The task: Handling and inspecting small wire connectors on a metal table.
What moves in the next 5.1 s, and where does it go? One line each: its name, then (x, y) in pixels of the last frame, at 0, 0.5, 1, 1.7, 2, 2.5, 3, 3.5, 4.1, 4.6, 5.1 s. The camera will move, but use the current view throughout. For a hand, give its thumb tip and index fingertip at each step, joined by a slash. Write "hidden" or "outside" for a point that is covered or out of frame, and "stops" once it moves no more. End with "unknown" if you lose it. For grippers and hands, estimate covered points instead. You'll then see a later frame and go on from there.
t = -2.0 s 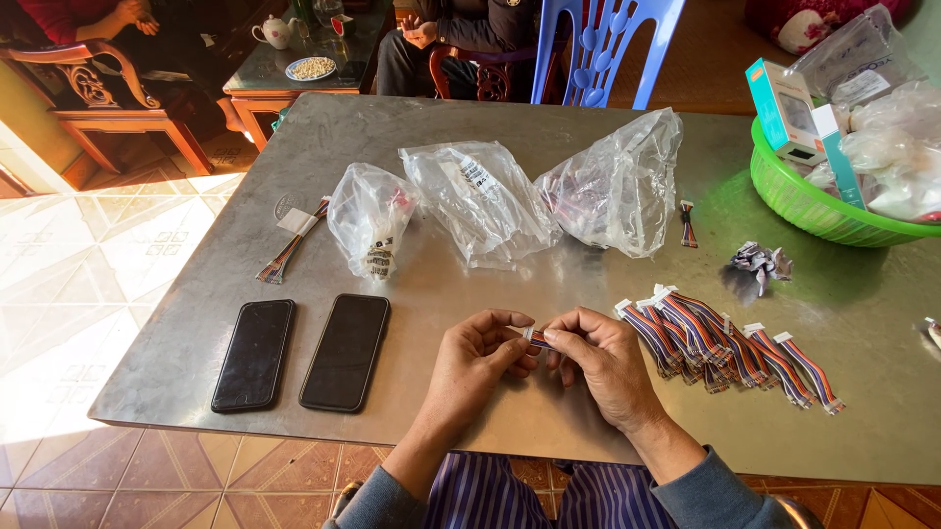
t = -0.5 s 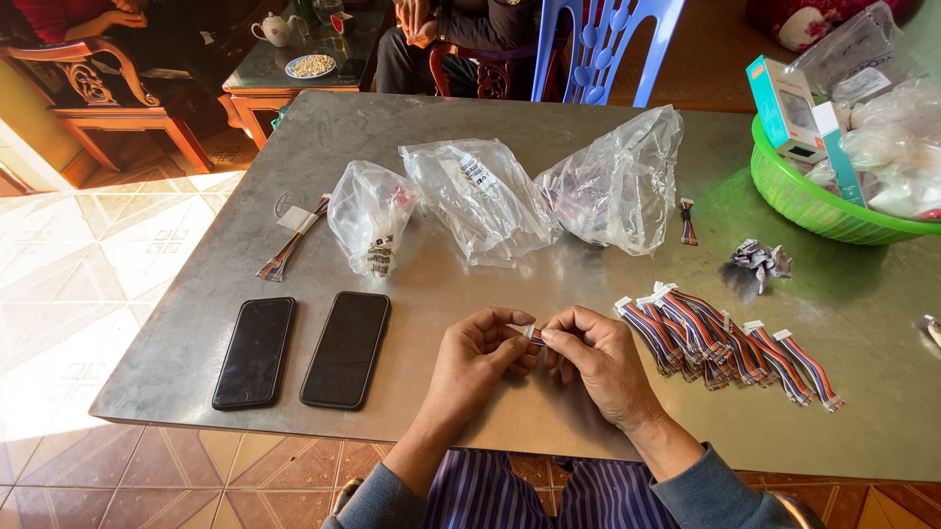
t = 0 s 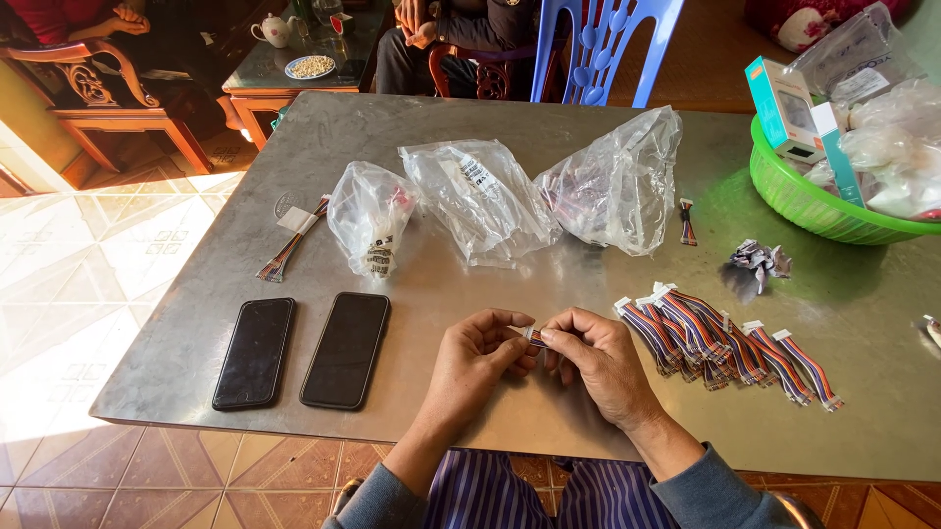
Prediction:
right hand: (543, 335)/(543, 348) (537, 344)/(541, 351) (538, 343)/(543, 352) (535, 352)/(542, 353) (533, 350)/(542, 353) (538, 341)/(539, 344) (539, 338)/(541, 345) (535, 343)/(536, 348) stops

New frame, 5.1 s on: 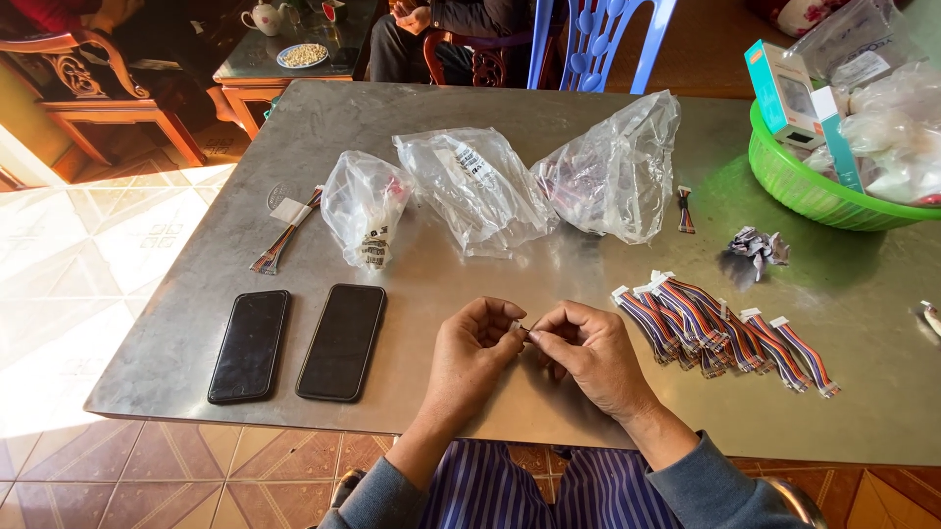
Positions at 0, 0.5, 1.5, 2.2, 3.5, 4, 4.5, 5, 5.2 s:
left hand: (522, 338)/(522, 317) (521, 334)/(524, 315) (519, 328)/(523, 315) (518, 328)/(523, 314) (514, 313)/(521, 319) stops

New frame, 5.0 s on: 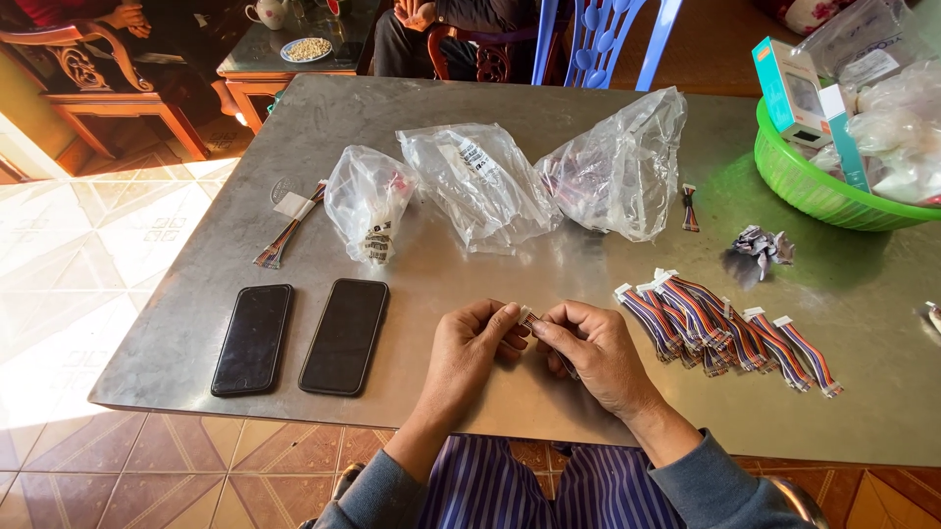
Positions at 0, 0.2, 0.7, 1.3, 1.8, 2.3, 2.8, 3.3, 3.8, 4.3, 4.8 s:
multicolored ribbon cable with white connector: (531, 320) (531, 320) (532, 324) (533, 327) (533, 324) (532, 322) (531, 319) (532, 322) (529, 321) (581, 321) (680, 321)
left hand: (517, 306)/(527, 324) (522, 309)/(529, 325) (524, 312)/(528, 326) (528, 325)/(531, 308) (523, 323)/(530, 309) (525, 326)/(528, 308) (521, 311)/(528, 316) (526, 317)/(529, 328) (521, 311)/(525, 322) (525, 324)/(523, 302) (526, 327)/(528, 310)
right hand: (534, 324)/(535, 341) (537, 324)/(539, 339) (531, 335)/(535, 341) (534, 335)/(535, 343) (538, 332)/(539, 340) (537, 330)/(540, 339) (534, 326)/(536, 340) (535, 330)/(538, 345) (526, 326)/(526, 338) (563, 304)/(563, 308) (656, 293)/(659, 287)

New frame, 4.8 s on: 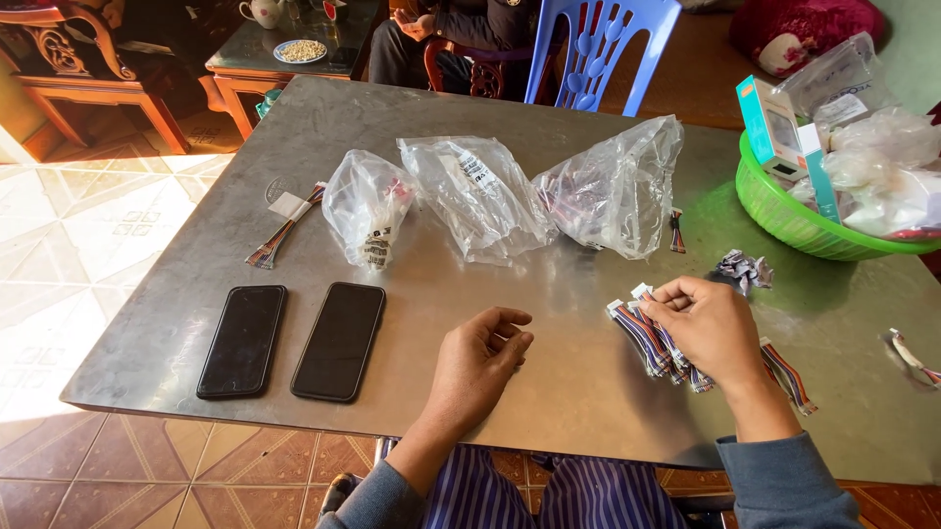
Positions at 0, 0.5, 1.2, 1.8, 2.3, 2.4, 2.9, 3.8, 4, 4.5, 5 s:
multicolored ribbon cable with white connector: (670, 338) (693, 325) hidden hidden hidden hidden hidden hidden hidden hidden hidden
multicolored ribbon cable with white connector: (790, 376) (790, 376) (787, 358) (766, 332) (770, 304) (758, 302) (748, 299) (562, 341) (564, 331) (551, 310) (546, 310)
left hand: (527, 338)/(528, 321) (528, 334)/(532, 325) (527, 335)/(530, 327) (525, 334)/(529, 325) (528, 334)/(534, 329) (529, 334)/(535, 328) (528, 334)/(533, 330) (519, 321)/(525, 317) (553, 348)/(532, 315) (532, 344)/(517, 298) (534, 348)/(519, 291)
right hand: (649, 310)/(653, 304) (731, 312)/(729, 312) (770, 339)/(766, 348) (743, 312)/(754, 333) (743, 303)/(752, 306) (738, 304)/(729, 293) (721, 299)/(741, 313) (552, 311)/(522, 315) (562, 299)/(531, 294) (523, 335)/(523, 339) (521, 335)/(525, 338)

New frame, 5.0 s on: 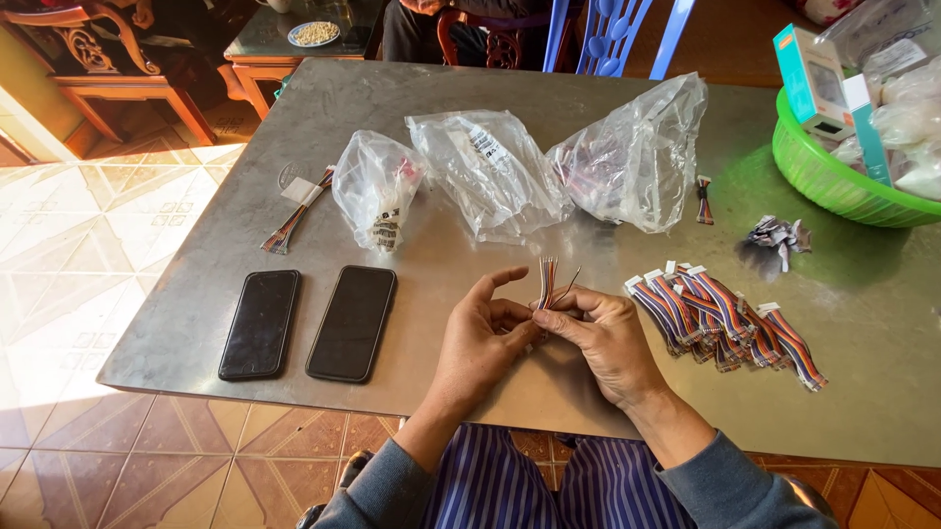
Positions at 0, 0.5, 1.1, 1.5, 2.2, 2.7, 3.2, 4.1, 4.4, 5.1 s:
multicolored ribbon cable with white connector: (547, 288) (550, 292) (553, 295) (554, 309) (538, 286) (539, 286) (544, 289) (547, 300) stops
left hand: (542, 327)/(527, 268) (549, 333)/(540, 272) (545, 338)/(539, 270) (550, 348)/(552, 285) (539, 323)/(521, 263) (535, 326)/(520, 265) (540, 327)/(521, 265) (538, 340)/(530, 273) stops
right hand: (529, 314)/(534, 317) (532, 315)/(541, 319) (534, 312)/(541, 314) (553, 291)/(561, 297) (529, 311)/(532, 313) (534, 307)/(535, 319) (534, 306)/(534, 321) (552, 298)/(551, 301) (554, 294)/(554, 302) (561, 295)/(559, 299)

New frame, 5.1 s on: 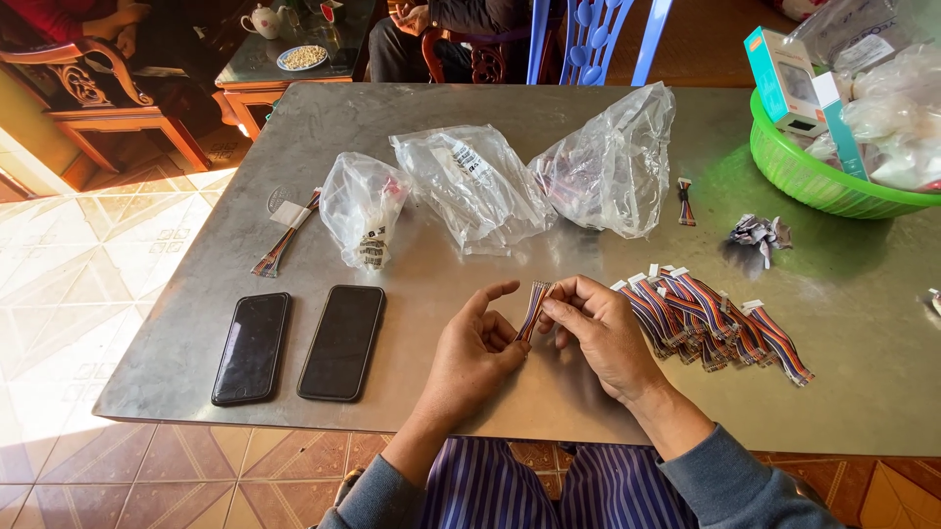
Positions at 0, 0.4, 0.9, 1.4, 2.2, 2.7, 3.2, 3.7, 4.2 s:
right hand: (543, 305)/(543, 308) (531, 307)/(531, 315) (527, 317)/(531, 327) (521, 317)/(523, 319) (528, 322)/(531, 330) (532, 309)/(532, 317) (526, 320)/(530, 327) (534, 315)/(536, 321) (526, 321)/(531, 326)

